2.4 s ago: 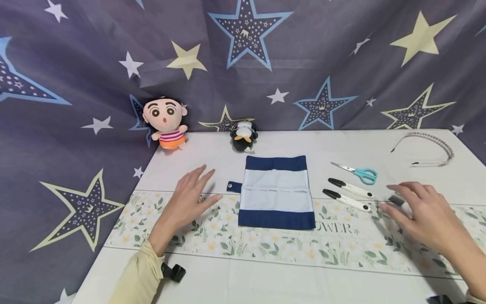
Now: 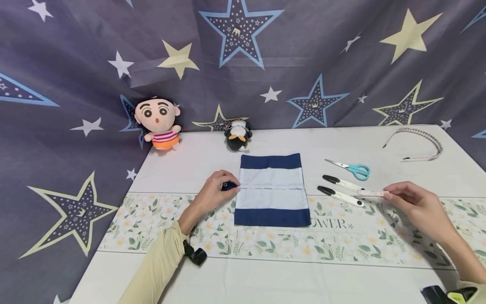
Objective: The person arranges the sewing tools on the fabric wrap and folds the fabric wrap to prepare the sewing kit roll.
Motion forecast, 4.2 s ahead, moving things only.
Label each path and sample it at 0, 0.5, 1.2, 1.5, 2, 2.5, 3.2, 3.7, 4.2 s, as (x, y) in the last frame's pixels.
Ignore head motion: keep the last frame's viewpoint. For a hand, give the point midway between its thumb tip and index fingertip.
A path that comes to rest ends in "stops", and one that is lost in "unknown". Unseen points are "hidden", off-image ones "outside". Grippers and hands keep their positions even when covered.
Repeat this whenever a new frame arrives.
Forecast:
small pink and white sewing tool: (372, 193) (349, 179) (314, 167) (302, 164) (285, 165) (269, 166) (251, 174) (247, 177) (247, 176)
right hand: (378, 192) (355, 178) (319, 164) (307, 161) (288, 160) (271, 161) (251, 166) (246, 168) (246, 168)

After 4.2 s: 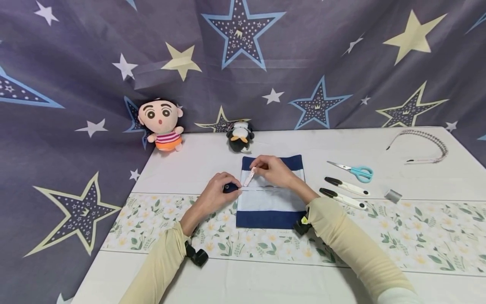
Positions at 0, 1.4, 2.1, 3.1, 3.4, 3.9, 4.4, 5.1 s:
small pink and white sewing tool: (249, 177) (246, 180) (246, 181) (244, 188) (245, 188) (245, 188) (245, 188) hidden
left hand: (237, 189) (237, 189) (237, 189) (237, 189) (236, 189) (237, 189) (236, 186) (248, 186)
right hand: (247, 169) (241, 172) (241, 173) (239, 179) (238, 179) (245, 174) (276, 169) (328, 179)

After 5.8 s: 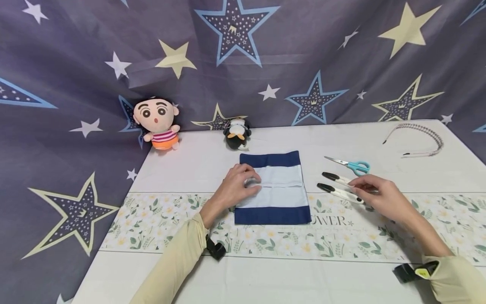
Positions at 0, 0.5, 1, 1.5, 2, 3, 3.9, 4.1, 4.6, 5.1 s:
white thread snips with black cap: (340, 193) (340, 193) (340, 193) (340, 192) (336, 188) (318, 171) (282, 167) (278, 168) (272, 170) (269, 176)
right hand: (345, 187) (349, 195) (353, 200) (355, 196) (351, 189) (332, 164) (288, 155) (283, 153) (273, 153) (266, 158)

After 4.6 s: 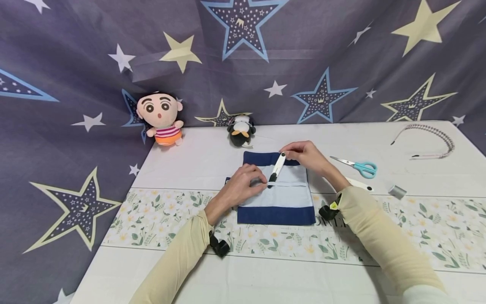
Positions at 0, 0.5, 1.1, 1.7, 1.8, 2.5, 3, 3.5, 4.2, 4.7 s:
white thread snips with black cap: (277, 169) (273, 175) (272, 182) (271, 187) stops
left hand: (261, 184) (262, 184) (262, 184) (262, 184) (262, 184) (261, 185) (258, 184) (252, 185) stops
right hand: (278, 152) (270, 157) (267, 164) (265, 170) (265, 170) (264, 171) (281, 165) (327, 166) (361, 183) (361, 189)

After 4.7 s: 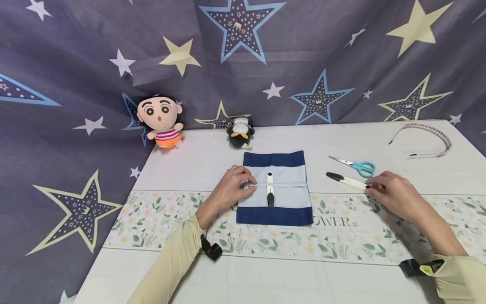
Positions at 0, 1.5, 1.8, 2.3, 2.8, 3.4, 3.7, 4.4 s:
white thread snips with black cap: (349, 182) (340, 171) (335, 165) (310, 165) (290, 162) (276, 163) (271, 164) (268, 165)
right hand: (359, 188) (353, 165) (348, 158) (320, 154) (299, 150) (281, 148) (274, 148) (269, 148)

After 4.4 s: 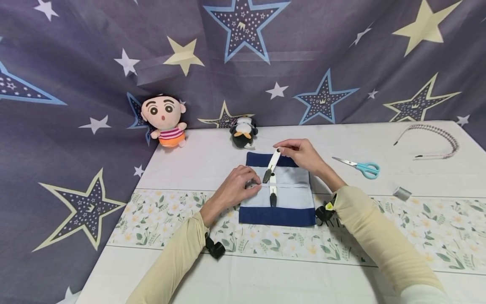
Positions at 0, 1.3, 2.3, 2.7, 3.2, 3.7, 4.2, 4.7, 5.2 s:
white thread snips with black cap: (271, 165) (269, 165) (266, 173) (265, 175) (264, 178) (264, 180) (264, 182) stops
right hand: (273, 148) (267, 147) (263, 155) (261, 158) (259, 161) (259, 163) (260, 165) stops

